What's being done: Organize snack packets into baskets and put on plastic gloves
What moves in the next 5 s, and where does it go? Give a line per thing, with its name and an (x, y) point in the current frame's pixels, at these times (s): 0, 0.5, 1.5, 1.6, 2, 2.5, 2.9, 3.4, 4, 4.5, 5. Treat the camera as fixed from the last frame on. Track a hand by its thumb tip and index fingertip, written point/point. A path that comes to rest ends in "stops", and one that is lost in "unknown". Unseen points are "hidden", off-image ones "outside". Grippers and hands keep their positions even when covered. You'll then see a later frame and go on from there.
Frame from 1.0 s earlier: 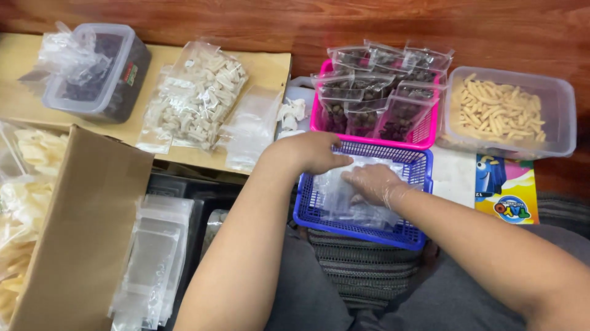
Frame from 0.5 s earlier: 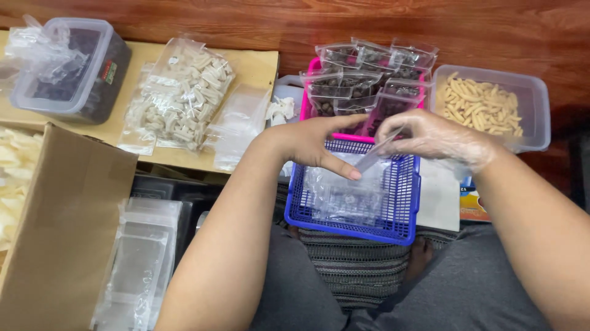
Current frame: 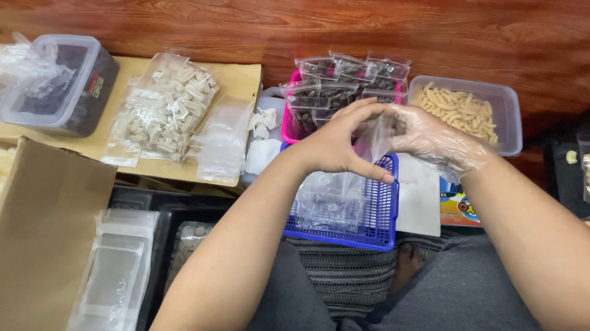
clear tub of yellow snack sticks: (464, 117) (464, 117) (464, 117) (464, 117) (464, 117) (464, 117) (466, 133) (467, 137) (462, 138) (461, 140) (453, 143)
translucent plastic tub lid: (466, 112) (466, 112) (466, 112) (466, 112) (466, 112) (466, 112) (471, 127) (472, 131) (467, 133) (466, 136) (457, 140)
left hand: (387, 187)/(391, 109) (386, 155)/(384, 113) (393, 175)/(396, 124) (392, 170)/(394, 122) (374, 157)/(381, 108) (376, 158)/(376, 113) (373, 163)/(371, 118) (372, 166)/(373, 120) (370, 167)/(374, 122) (370, 167)/(371, 119) (375, 168)/(379, 117)
right hand: (373, 156)/(360, 111) (401, 148)/(389, 124) (371, 155)/(359, 157) (379, 146)/(368, 155) (495, 119)/(493, 106) (508, 154)/(520, 140) (502, 184)/(526, 142) (494, 187)/(523, 151) (449, 185)/(493, 169) (449, 199)/(449, 167) (411, 191)/(418, 159)

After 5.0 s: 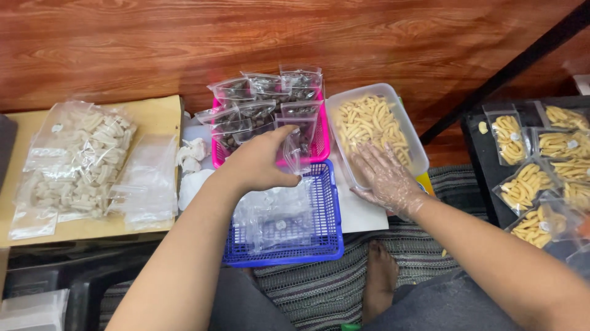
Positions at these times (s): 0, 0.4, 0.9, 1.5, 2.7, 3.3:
clear tub of yellow snack sticks: (376, 138) (375, 139) (377, 139) (372, 133) (362, 143) (362, 143)
translucent plastic tub lid: (378, 134) (376, 135) (379, 135) (374, 128) (380, 97) (366, 68)
right hand: (351, 190)/(351, 158) (341, 190)/(344, 158) (343, 182)/(348, 154) (344, 183)/(346, 160) (355, 103)/(367, 105) (398, 61)/(392, 50)

